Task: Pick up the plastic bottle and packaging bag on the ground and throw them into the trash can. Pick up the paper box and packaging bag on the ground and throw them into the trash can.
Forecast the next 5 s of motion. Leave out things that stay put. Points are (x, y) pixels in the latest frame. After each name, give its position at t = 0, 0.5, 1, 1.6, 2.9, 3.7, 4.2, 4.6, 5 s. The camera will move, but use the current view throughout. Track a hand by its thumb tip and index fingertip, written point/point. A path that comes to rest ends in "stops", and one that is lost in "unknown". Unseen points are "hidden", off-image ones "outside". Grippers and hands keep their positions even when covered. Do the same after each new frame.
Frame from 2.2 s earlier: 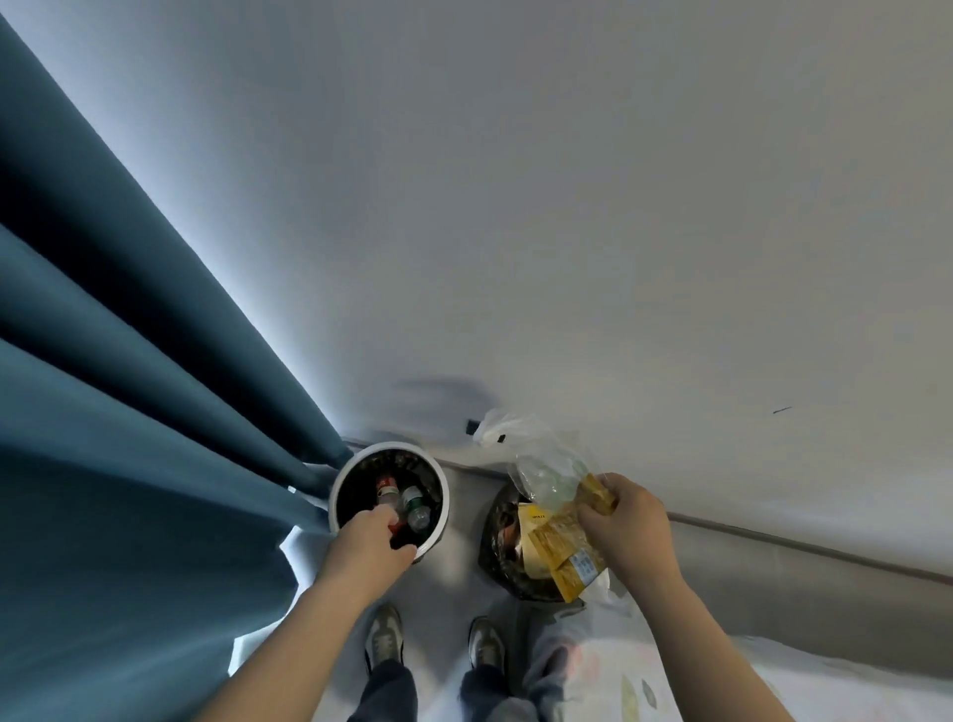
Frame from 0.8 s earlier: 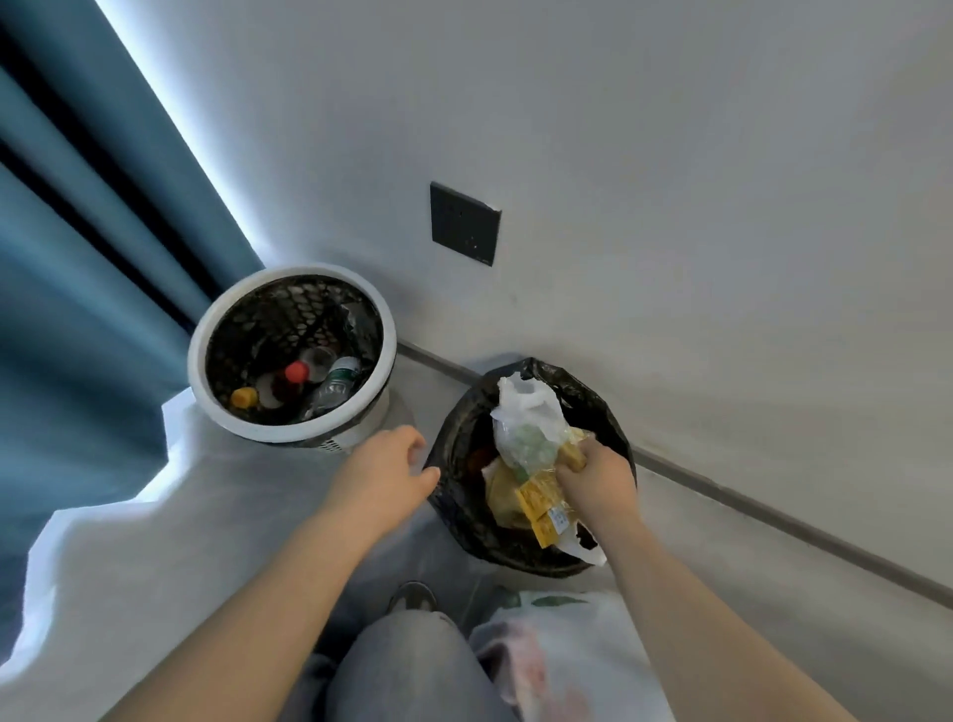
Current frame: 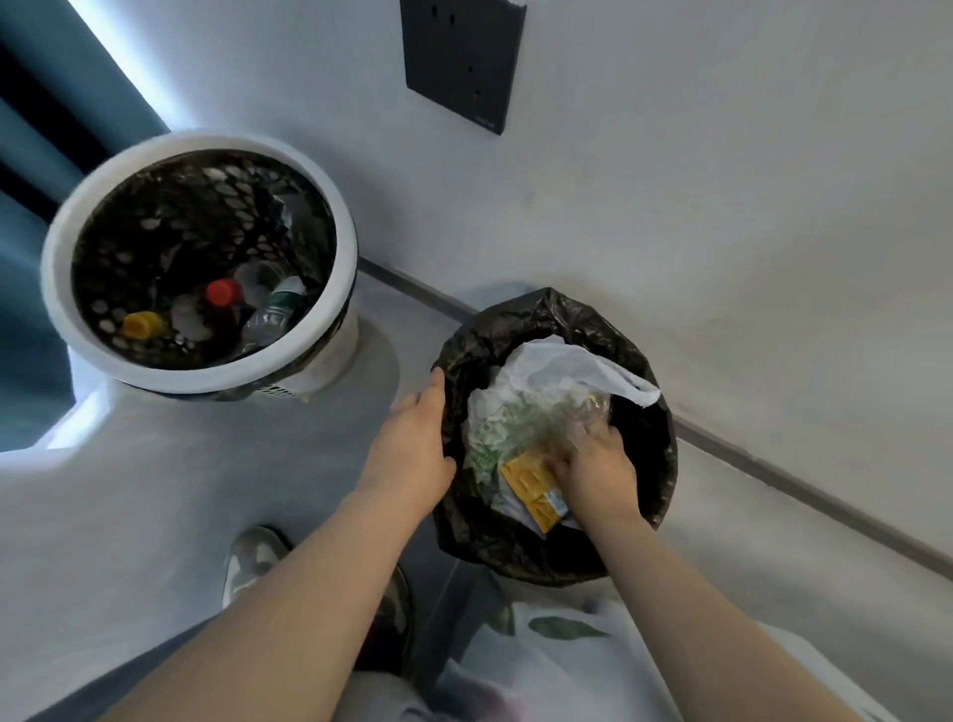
left hand: (454, 451)/(439, 355) (448, 453)/(436, 356) (447, 452)/(435, 355) (448, 450)/(438, 399) unknown
right hand: (551, 450)/(570, 410) (562, 482)/(599, 403) (519, 509)/(520, 395) (523, 494)/(543, 408) unknown

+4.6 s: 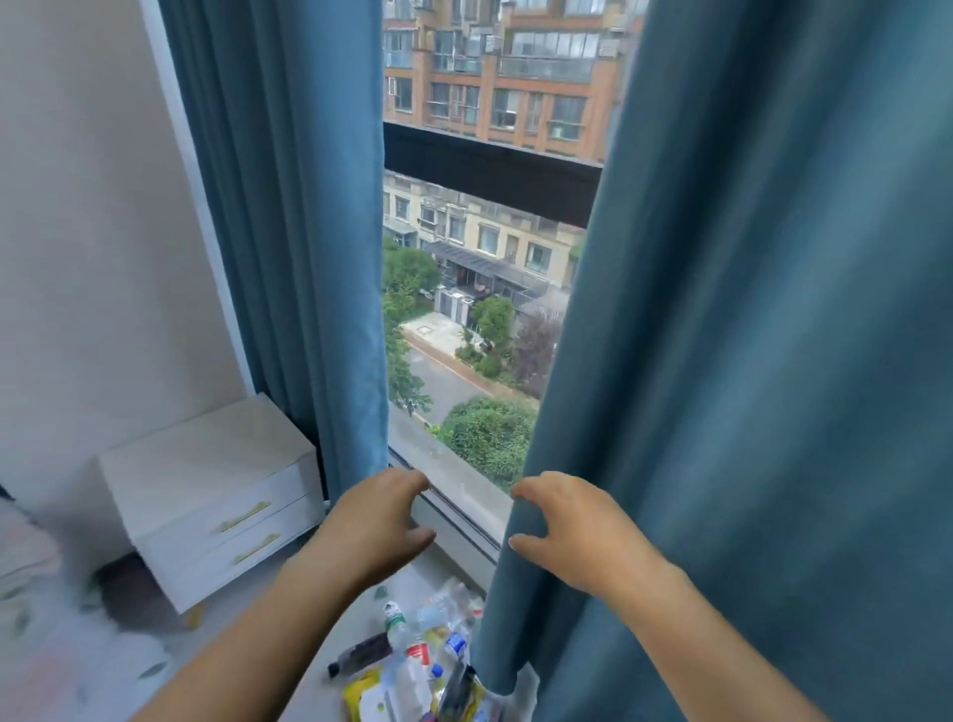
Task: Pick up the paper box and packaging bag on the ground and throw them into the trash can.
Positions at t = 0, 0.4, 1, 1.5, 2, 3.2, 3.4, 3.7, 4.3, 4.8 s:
white paper box with yellow and blue pouches: (393, 694) (393, 694) (393, 694) (393, 694) (393, 694) (382, 709) (382, 710) (382, 710) (373, 719) (370, 721)
left hand: (438, 516)/(436, 473) (376, 518)/(367, 499) (381, 591)/(376, 583) (378, 652)/(374, 645) (397, 679)/(389, 671) (349, 716)/(332, 711) (348, 717)/(330, 712) (352, 710)/(334, 709) (341, 714)/outside (335, 716)/outside
right hand: (507, 526)/(504, 481) (447, 503)/(441, 485) (435, 558)/(431, 545) (430, 613)/(425, 600) (438, 644)/(434, 631) (392, 705)/(392, 675) (397, 696)/(406, 675) (390, 695)/(406, 669) (374, 714)/(398, 662) (374, 712)/(388, 683)

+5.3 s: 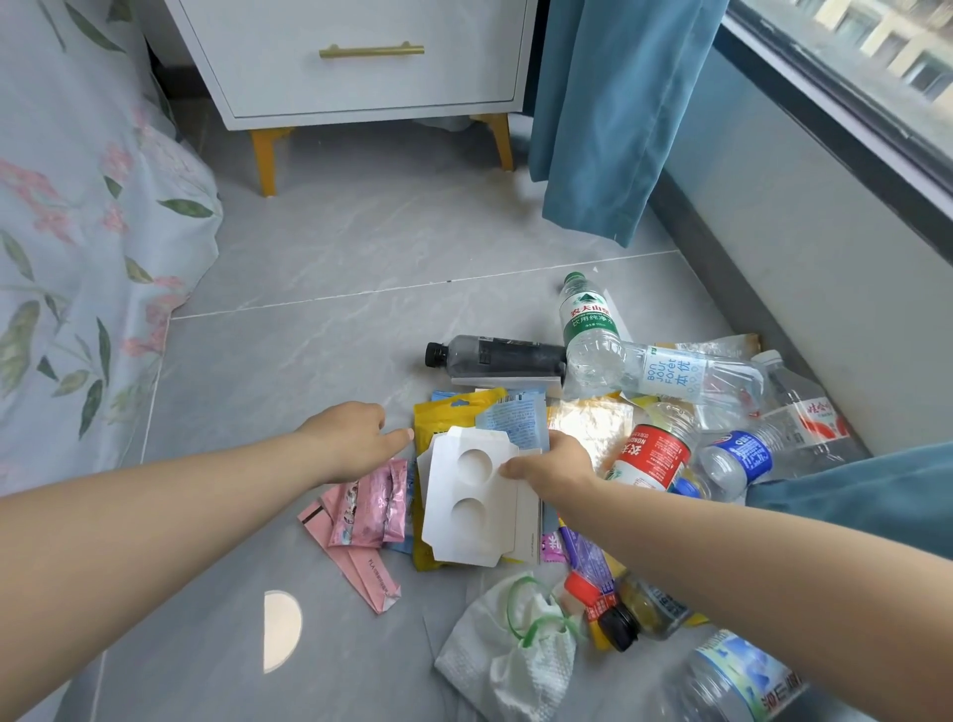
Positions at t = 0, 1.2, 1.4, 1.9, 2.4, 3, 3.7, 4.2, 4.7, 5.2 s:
white paper box with yellow and blue pouches: (479, 484) (504, 488) (517, 473) (599, 433) (593, 452) (604, 458) (604, 458) (596, 459) (598, 459) (627, 416)
white bag with green ties and pink wrappers: (509, 643) (509, 643) (509, 643) (509, 643) (511, 662) (503, 648) (469, 605) (469, 603) (455, 575) (462, 528)
left hand: (411, 423)/(380, 428) (390, 474)/(363, 444) (394, 529)/(350, 461) (470, 553)/(428, 471) (538, 659)/(486, 495) (521, 650)/(496, 512) (476, 587)/(469, 535) (469, 581)/(463, 547) (453, 554)/(455, 527) (458, 494)/(462, 473)
right hand: (504, 473)/(516, 448) (511, 469)/(529, 442) (528, 458)/(539, 427) (611, 423)/(632, 396) (608, 447)/(626, 412) (618, 446)/(637, 412) (619, 449)/(635, 412) (610, 451)/(626, 416) (610, 449)/(630, 413) (651, 412)/(672, 376)

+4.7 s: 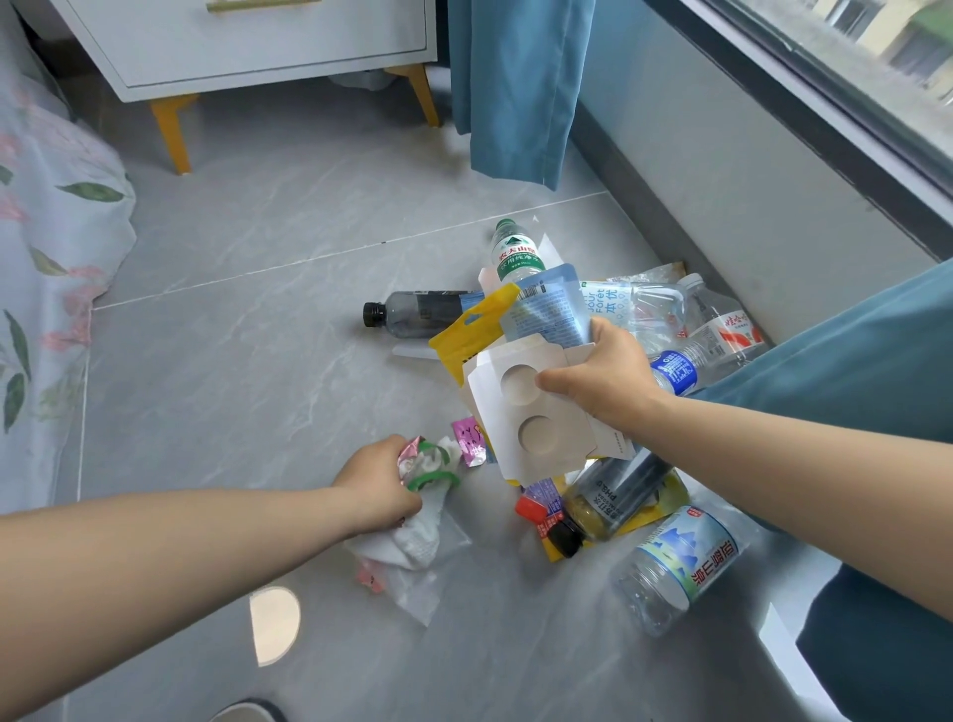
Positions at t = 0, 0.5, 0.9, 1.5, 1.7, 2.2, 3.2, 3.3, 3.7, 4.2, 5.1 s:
white paper box with yellow and blue pouches: (535, 387) (553, 340) (626, 235) hidden hidden hidden hidden hidden hidden hidden hidden
white bag with green ties and pink wrappers: (412, 514) (408, 466) (424, 278) hidden hidden hidden hidden hidden hidden hidden hidden
left hand: (409, 495)/(407, 470) (403, 435)/(404, 415) (410, 272)/(408, 248) unknown
right hand: (539, 373)/(555, 337) (567, 329)/(584, 294) (641, 220)/(670, 184) unknown

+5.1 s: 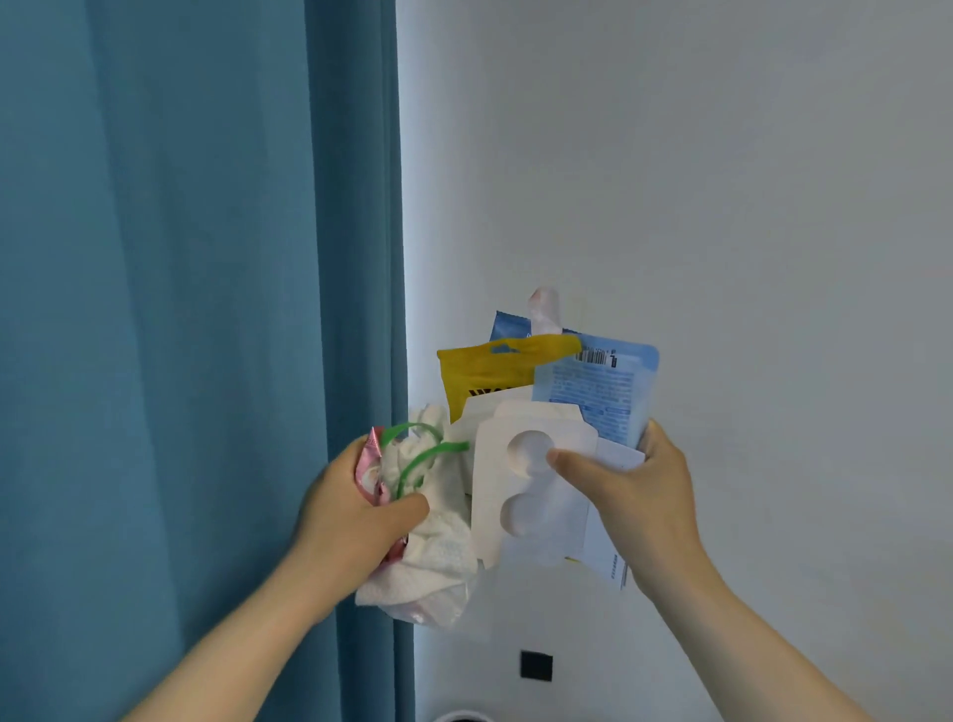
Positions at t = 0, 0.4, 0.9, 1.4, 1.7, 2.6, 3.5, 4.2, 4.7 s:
white paper box with yellow and blue pouches: (543, 454) (589, 490) (594, 521) (596, 557) (606, 569) (621, 689) outside outside outside
white bag with green ties and pink wrappers: (420, 518) (502, 530) (528, 559) (524, 575) (532, 588) (572, 700) outside outside outside
left hand: (424, 502)/(423, 461) (504, 513)/(503, 491) (528, 543)/(528, 527) (523, 563)/(523, 547) (531, 575)/(531, 565) (569, 694)/(562, 678) outside outside outside
right hand: (555, 454)/(586, 419) (597, 486)/(622, 467) (604, 525)/(618, 509) (607, 565)/(617, 553) (618, 580)/(628, 567) (636, 694)/(632, 684) outside outside outside

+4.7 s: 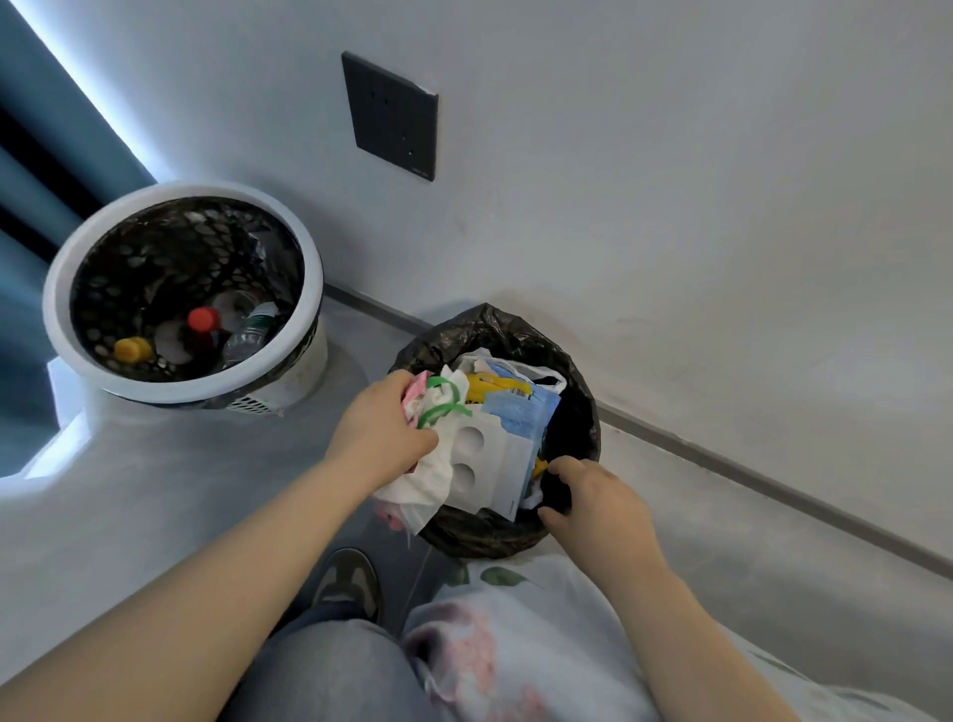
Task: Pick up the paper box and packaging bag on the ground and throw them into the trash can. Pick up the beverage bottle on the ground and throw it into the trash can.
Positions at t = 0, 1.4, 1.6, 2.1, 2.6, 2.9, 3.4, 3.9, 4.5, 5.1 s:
white bag with green ties and pink wrappers: (424, 447) (476, 442) (481, 442) (474, 448) (474, 448) (474, 448) hidden hidden hidden hidden
left hand: (427, 431)/(423, 405) (474, 486)/(469, 457) (472, 463)/(475, 440) (429, 500)/(425, 461) outside unknown
right hand: (546, 495)/(548, 467) (536, 485)/(541, 453) (536, 490)/(540, 461) (582, 519)/(567, 460) (131, 343)/(121, 159) unknown

